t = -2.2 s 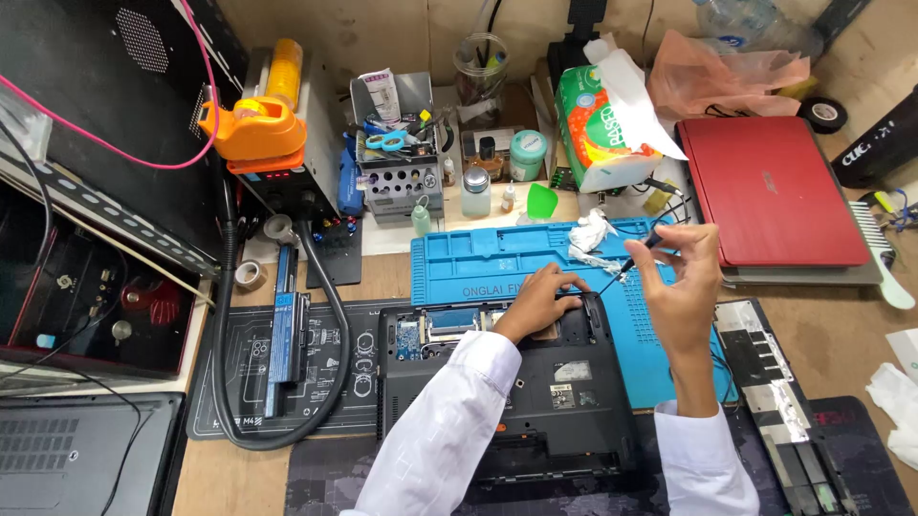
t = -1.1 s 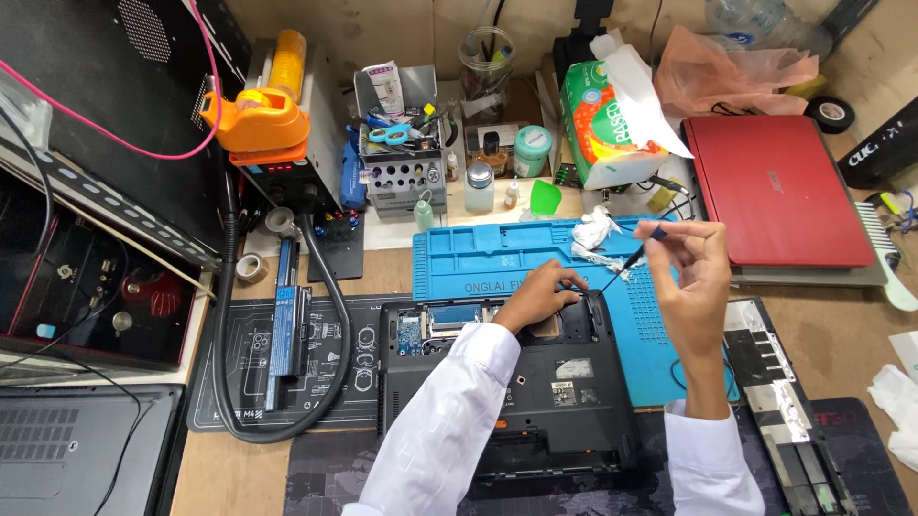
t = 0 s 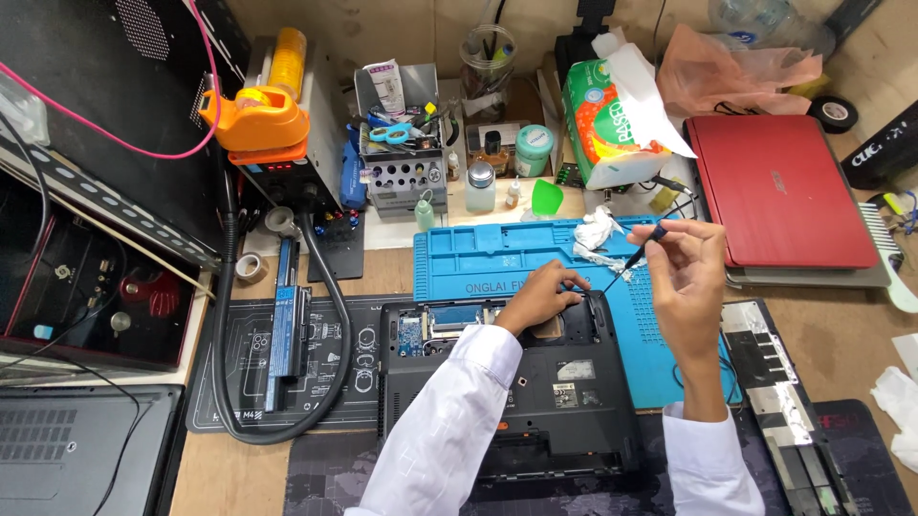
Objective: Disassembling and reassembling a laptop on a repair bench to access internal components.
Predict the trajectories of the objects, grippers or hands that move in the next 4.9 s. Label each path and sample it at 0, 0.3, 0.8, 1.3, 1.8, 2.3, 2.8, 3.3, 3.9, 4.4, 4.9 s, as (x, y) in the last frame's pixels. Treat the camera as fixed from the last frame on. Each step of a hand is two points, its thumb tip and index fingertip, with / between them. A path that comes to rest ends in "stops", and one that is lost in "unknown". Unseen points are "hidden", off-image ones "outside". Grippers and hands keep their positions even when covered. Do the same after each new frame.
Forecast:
black precision screwdriver: (635, 258) (637, 257) (636, 257) (636, 258) (630, 256) (640, 248) (642, 250) (640, 254) (664, 311) (676, 319) (664, 320)
left hand: (579, 298)/(587, 289) (580, 295)/(588, 287) (580, 293)/(590, 284) (580, 293)/(591, 283) (585, 291)/(593, 283) (581, 290)/(589, 281) (521, 243)/(520, 243) (511, 248)/(513, 235) (533, 386)/(535, 350) stops
right hand: (643, 241)/(660, 225) (645, 240)/(663, 222) (643, 243)/(665, 223) (648, 240)/(659, 223) (632, 243)/(656, 217) (658, 232)/(693, 212) (665, 235)/(702, 217) (663, 240)/(701, 219) (684, 302)/(723, 284) (692, 310)/(726, 294) (676, 316)/(707, 304)

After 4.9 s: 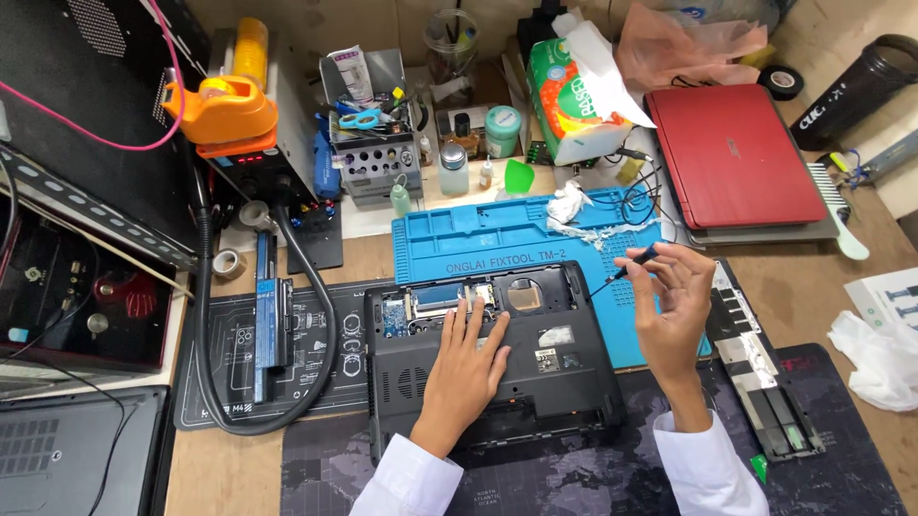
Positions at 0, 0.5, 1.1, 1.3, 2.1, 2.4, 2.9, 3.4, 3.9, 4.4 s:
right hand: (632, 268)/(658, 253) (611, 264)/(645, 245) (619, 257)/(652, 239) (628, 248)/(657, 238) (628, 255)/(642, 241) (626, 254)/(650, 243) (625, 252)/(649, 236) (617, 253)/(645, 239) (613, 259)/(645, 234) (609, 259)/(641, 233)

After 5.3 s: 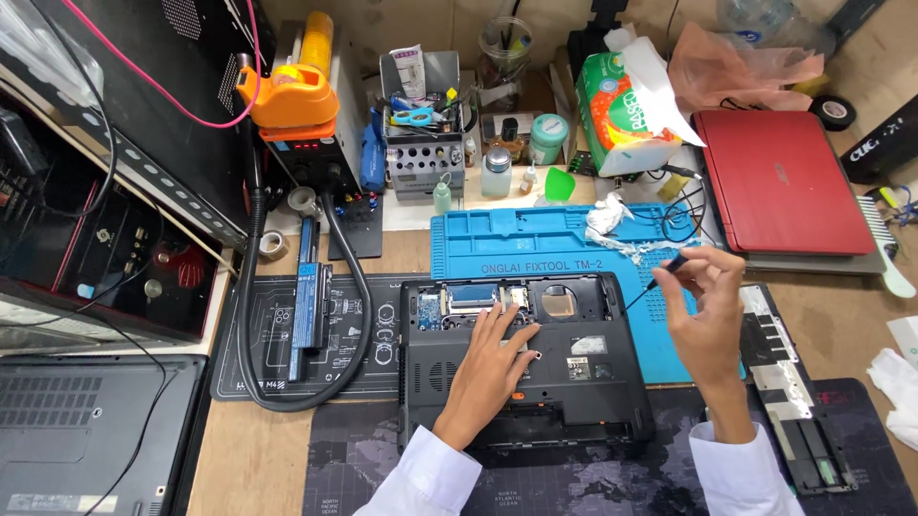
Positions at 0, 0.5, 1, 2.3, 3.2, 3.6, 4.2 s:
black precision screwdriver: (654, 284) (653, 278) (624, 290) (594, 303) (592, 305) (586, 301) (400, 264)
left hand: (532, 352)/(536, 326) (532, 353)/(537, 328) (531, 343)/(533, 321) (523, 229)/(526, 225) (435, 253)/(445, 241) (408, 296)/(404, 270) (394, 297)/(395, 269)
right hand: (657, 274)/(689, 255) (651, 276)/(680, 250) (646, 276)/(698, 254) (622, 292)/(655, 285) (620, 293)/(654, 284) (613, 290)/(651, 284) (404, 257)/(408, 233)

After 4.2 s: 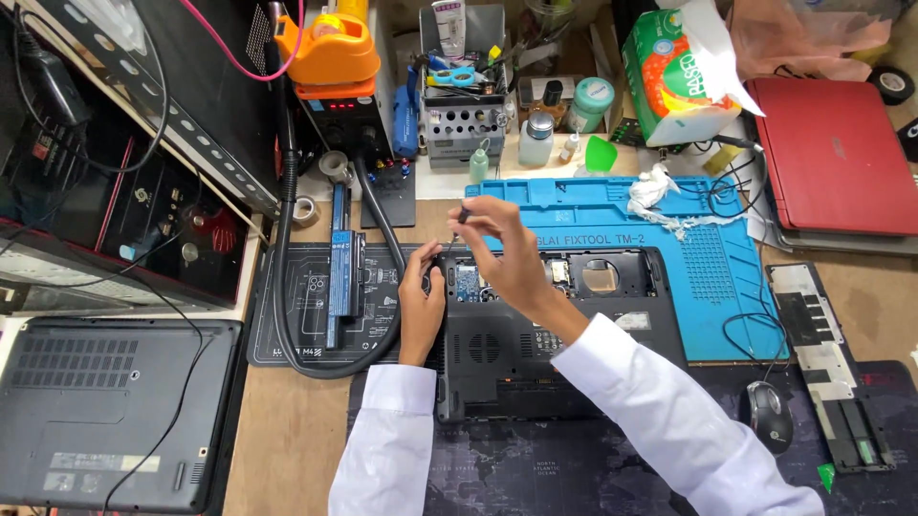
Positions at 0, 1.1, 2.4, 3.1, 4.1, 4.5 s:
black precision screwdriver: (455, 235) (442, 230) (444, 219) stops
right hand: (457, 228)/(465, 202) (420, 213)/(438, 201) (435, 204)/(440, 187) (424, 216)/(433, 192) (432, 215)/(429, 197) (428, 214)/(426, 191)

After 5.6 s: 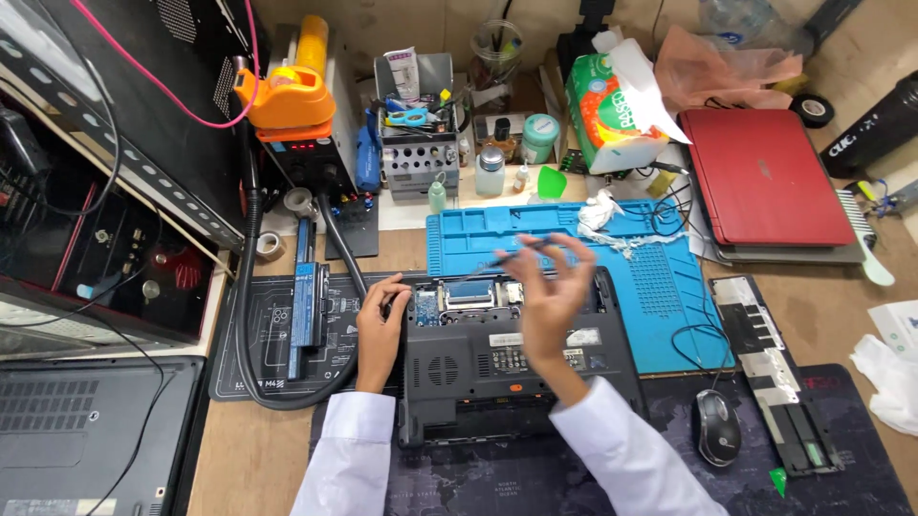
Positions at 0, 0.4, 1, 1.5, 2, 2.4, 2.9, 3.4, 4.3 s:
black precision screwdriver: (509, 258) (599, 305) (596, 301) (594, 303) (581, 288) (431, 214) (398, 169) hidden hidden
left hand: (406, 293)/(409, 292) (460, 264)/(461, 264) (515, 222)/(518, 218) (464, 234)/(469, 229) (406, 272)/(422, 268) (402, 273)/(418, 272) (398, 270)/(415, 268) (401, 271)/(417, 270) (416, 332)/(406, 307)
right hand: (525, 248)/(550, 236) (634, 292)/(660, 290) (631, 289)/(656, 286) (631, 291)/(654, 288) (619, 273)/(646, 265) (437, 223)/(445, 214) (403, 183)/(397, 183) (452, 253)/(445, 235) (602, 328)/(621, 320)

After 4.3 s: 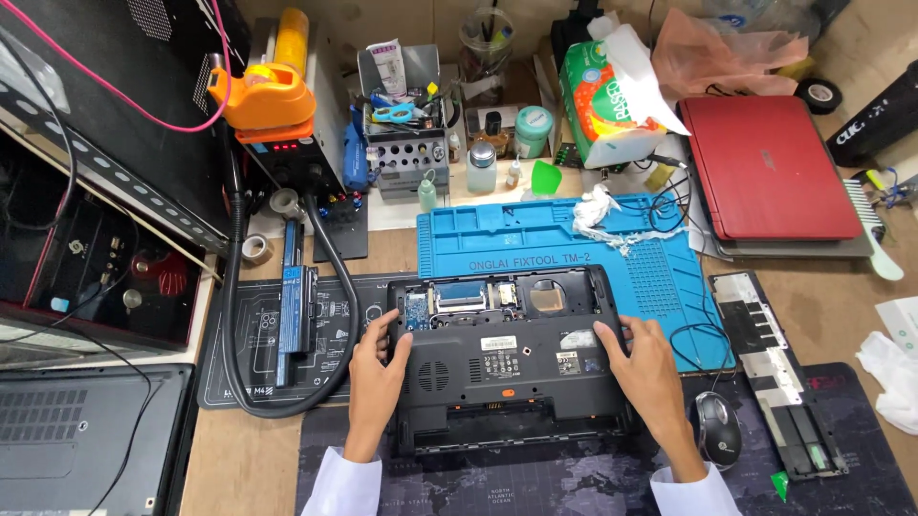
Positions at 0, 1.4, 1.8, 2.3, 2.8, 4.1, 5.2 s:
black Acer laptop: (511, 358) (522, 278) (524, 264) (517, 275) (526, 318) (502, 337) (499, 353)
left hand: (407, 337)/(398, 310) (384, 298)/(371, 274) (383, 289)/(368, 246) (378, 260)/(371, 268) (377, 350)/(370, 328) (406, 418)/(391, 396) (361, 275)/(396, 265)
right hand: (600, 328)/(620, 320) (635, 302)/(670, 253) (686, 282)/(702, 247) (622, 265)/(625, 229) (582, 275)/(569, 261) (577, 244)/(567, 234) (546, 399)/(575, 381)

